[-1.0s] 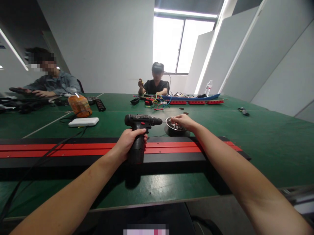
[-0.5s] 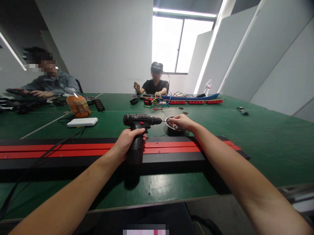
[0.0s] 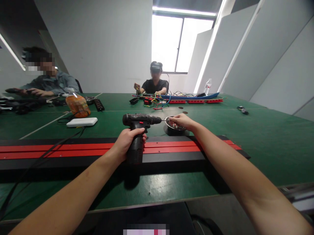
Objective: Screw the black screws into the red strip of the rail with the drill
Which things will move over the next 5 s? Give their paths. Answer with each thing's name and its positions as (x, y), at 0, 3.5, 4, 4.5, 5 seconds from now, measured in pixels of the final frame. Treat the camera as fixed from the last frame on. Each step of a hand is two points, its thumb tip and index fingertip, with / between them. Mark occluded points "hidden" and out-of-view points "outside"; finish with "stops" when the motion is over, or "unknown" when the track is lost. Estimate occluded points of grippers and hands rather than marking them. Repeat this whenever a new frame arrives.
black cordless drill: (137, 127) (137, 105) (125, 109) (111, 112) (136, 124)
small black screw: (167, 120) (157, 142) stops
left hand: (145, 130)/(146, 135) (136, 118)/(129, 103) unknown

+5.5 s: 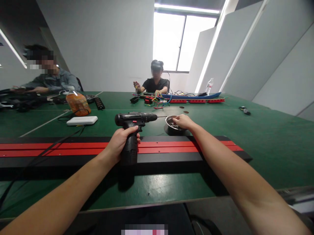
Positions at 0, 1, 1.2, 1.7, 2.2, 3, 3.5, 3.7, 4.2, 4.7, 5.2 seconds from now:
right hand: (173, 120)/(174, 125) (172, 119)/(173, 120) (168, 120)/(169, 120) (169, 116)/(169, 119) stops

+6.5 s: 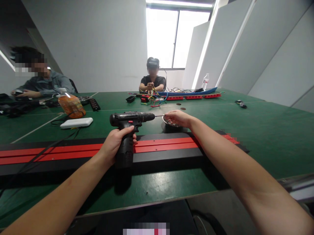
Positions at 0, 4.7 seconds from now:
right hand: (164, 115)/(165, 117) (173, 125)/(172, 123)

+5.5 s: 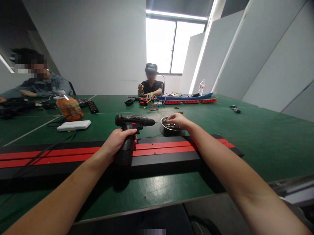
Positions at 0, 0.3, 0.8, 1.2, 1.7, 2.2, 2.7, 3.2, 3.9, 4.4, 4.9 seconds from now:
black cordless drill: (130, 127) (128, 125) (128, 126) (129, 126) (129, 126) (129, 126) (129, 126) (129, 126) (129, 123) (110, 113) (147, 100)
small black screw: hidden (163, 119) (162, 118) (163, 119) (162, 119) (162, 119) (162, 119) (162, 120) (164, 119) (154, 153) (157, 153)
left hand: (138, 130)/(136, 136) (137, 130)/(136, 134) (137, 130)/(136, 135) (137, 130)/(137, 136) (137, 130)/(137, 136) (137, 131)/(136, 135) (138, 130)/(136, 135) (137, 131)/(137, 135) (135, 129)/(134, 134) (94, 119)/(100, 111) (150, 110)/(131, 99)

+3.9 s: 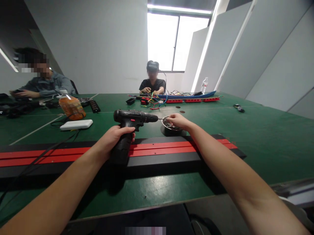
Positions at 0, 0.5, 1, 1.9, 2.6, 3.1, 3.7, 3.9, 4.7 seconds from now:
black cordless drill: (130, 123) (111, 113) (148, 100) (161, 97) (109, 111) (131, 121) (125, 126) (125, 125) (129, 127)
small black screw: (166, 119) (155, 154) (158, 155) (157, 156) (156, 153) stops
left hand: (136, 129)/(135, 134) (95, 120)/(101, 111) (150, 111)/(131, 100) (151, 111)/(148, 98) (104, 114)/(105, 112) (135, 125)/(133, 132) (132, 129)/(132, 131) (134, 130)/(134, 133) (137, 132)/(136, 136)
right hand: (166, 120)/(169, 123) (169, 123)/(172, 125) (168, 125)/(170, 125) (168, 125)/(171, 125) (171, 128)/(169, 125) unknown

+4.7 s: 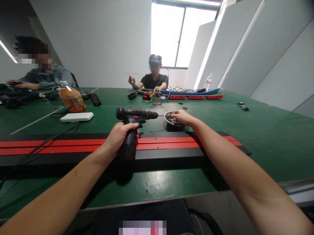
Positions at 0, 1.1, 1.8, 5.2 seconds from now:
right hand: (170, 117)/(171, 120) (166, 115)/(167, 119) (166, 116)/(167, 119) (165, 163)/(156, 131)

